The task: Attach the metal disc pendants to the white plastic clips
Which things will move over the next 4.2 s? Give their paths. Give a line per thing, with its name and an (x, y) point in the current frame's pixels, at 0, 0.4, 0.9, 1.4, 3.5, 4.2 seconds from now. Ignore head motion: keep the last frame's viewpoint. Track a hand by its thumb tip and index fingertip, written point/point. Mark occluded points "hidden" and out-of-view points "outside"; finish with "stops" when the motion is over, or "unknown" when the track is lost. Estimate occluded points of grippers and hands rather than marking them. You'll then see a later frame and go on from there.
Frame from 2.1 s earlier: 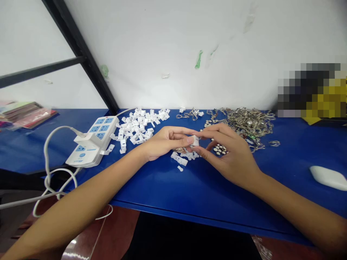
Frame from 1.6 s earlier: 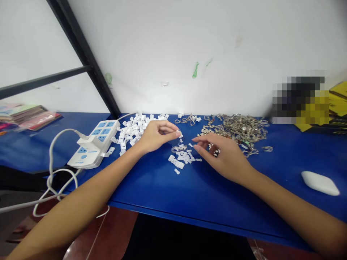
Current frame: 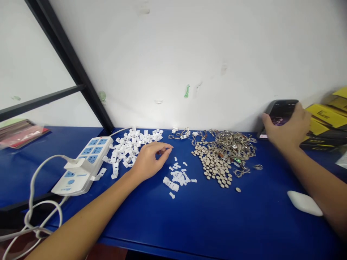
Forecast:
right hand: (261, 116)/(299, 103) (261, 118)/(303, 104) (274, 124)/(282, 116) unknown

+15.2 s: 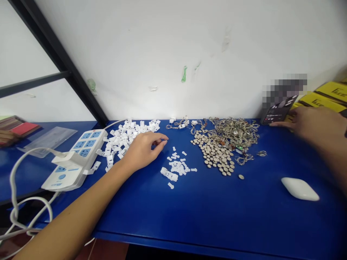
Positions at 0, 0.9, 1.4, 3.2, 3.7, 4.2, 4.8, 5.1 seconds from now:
right hand: (269, 122)/(292, 117) (268, 121)/(295, 117) (267, 120)/(295, 117) (262, 101)/(293, 101) (268, 100)/(300, 95) (268, 98)/(298, 93) (197, 142)/(194, 138) (160, 178)/(163, 174)

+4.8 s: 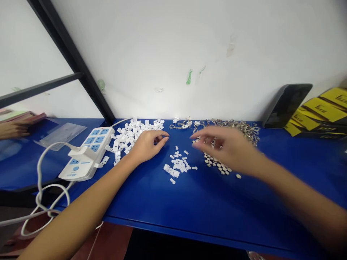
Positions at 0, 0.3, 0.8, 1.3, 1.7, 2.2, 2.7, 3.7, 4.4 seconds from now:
white plastic clip: (171, 170) (171, 172) (180, 139) (175, 138) (174, 136) (174, 135) (174, 136) (184, 143) (183, 143)
left hand: (168, 138)/(170, 137) (169, 137)/(170, 138) (180, 142)/(183, 149) (177, 139)/(180, 140) (175, 138)/(178, 138) (175, 140)/(175, 136) (175, 141)/(174, 136) (183, 149)/(185, 143) (184, 151)/(183, 144)
right hand: (199, 142)/(196, 138) (164, 173)/(166, 170) (186, 152)/(175, 148) (198, 138)/(197, 139) (196, 141)/(195, 140) (218, 127)/(217, 128) (220, 145)/(228, 145) (189, 151)/(190, 149) (190, 153)/(190, 150)

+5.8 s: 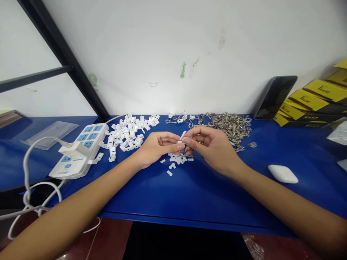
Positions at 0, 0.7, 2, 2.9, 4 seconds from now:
metal swivel hook: (185, 149) (182, 144) (184, 140) (183, 146) (178, 149)
left hand: (184, 146)/(184, 142) (180, 140)/(180, 136) (180, 141)/(179, 136) (183, 145)/(182, 140) (180, 142)/(183, 141)
right hand: (183, 140)/(185, 139) (181, 144)/(185, 141) (187, 139)/(187, 143) (183, 144)/(182, 146) (200, 156)/(204, 156)

